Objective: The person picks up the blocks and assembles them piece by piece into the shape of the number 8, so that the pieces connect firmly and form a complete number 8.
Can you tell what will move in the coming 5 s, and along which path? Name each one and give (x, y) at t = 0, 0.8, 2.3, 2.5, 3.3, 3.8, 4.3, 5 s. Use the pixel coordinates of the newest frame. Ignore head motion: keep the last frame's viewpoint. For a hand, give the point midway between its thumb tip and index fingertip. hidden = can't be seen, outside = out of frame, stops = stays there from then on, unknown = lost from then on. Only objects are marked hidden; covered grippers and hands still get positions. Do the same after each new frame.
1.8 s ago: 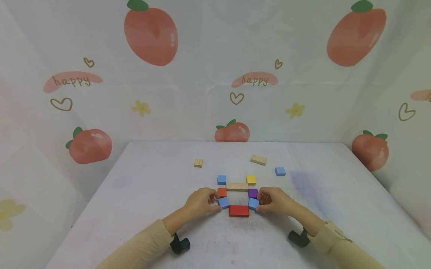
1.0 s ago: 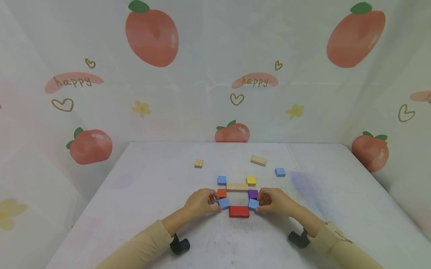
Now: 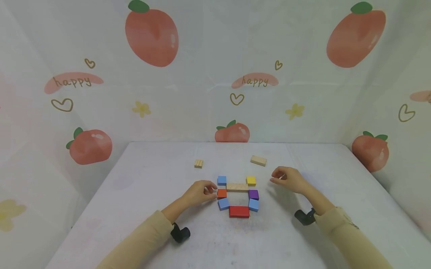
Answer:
small blue block: (280, 172) (280, 171) (266, 170) (261, 169) (252, 170) stops
right hand: (271, 181) (281, 173) (266, 171) (262, 171) (252, 171) stops

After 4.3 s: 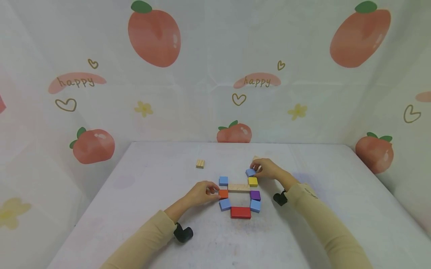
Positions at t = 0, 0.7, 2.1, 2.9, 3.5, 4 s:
left hand: (218, 196) (218, 196) (218, 195) (201, 166) (198, 164) (197, 165)

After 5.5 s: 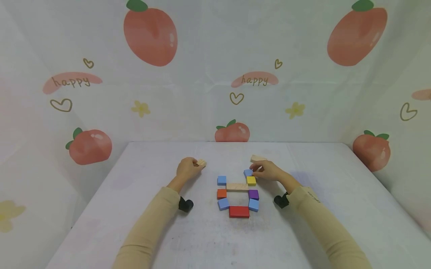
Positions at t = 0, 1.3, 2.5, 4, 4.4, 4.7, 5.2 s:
small square wooden block: (201, 163) (213, 165) (221, 170) stops
left hand: (197, 165) (210, 167) (217, 172) stops

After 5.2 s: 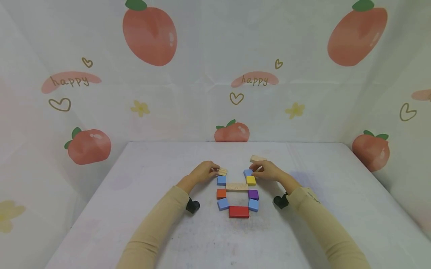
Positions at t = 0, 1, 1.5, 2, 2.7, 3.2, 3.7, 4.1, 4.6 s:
right hand: (249, 173) (250, 172) (256, 165) (262, 161) (263, 162) (263, 162) (263, 162) (261, 160) (256, 160)

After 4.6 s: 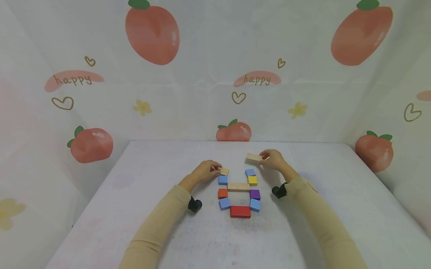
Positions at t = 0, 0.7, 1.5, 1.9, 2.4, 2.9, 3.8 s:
rectangular wooden block: (254, 158) (247, 159) (239, 161) (238, 163) (237, 165) stops
right hand: (258, 160) (251, 160) (243, 163) (242, 164) (241, 166) stops

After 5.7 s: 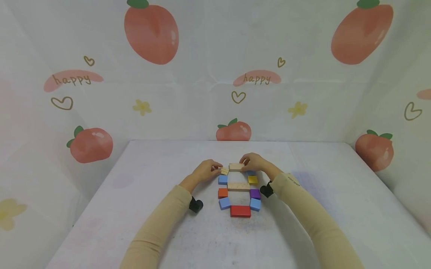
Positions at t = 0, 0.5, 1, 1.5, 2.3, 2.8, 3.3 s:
right hand: (239, 168) (240, 167) (247, 167) (249, 170) stops

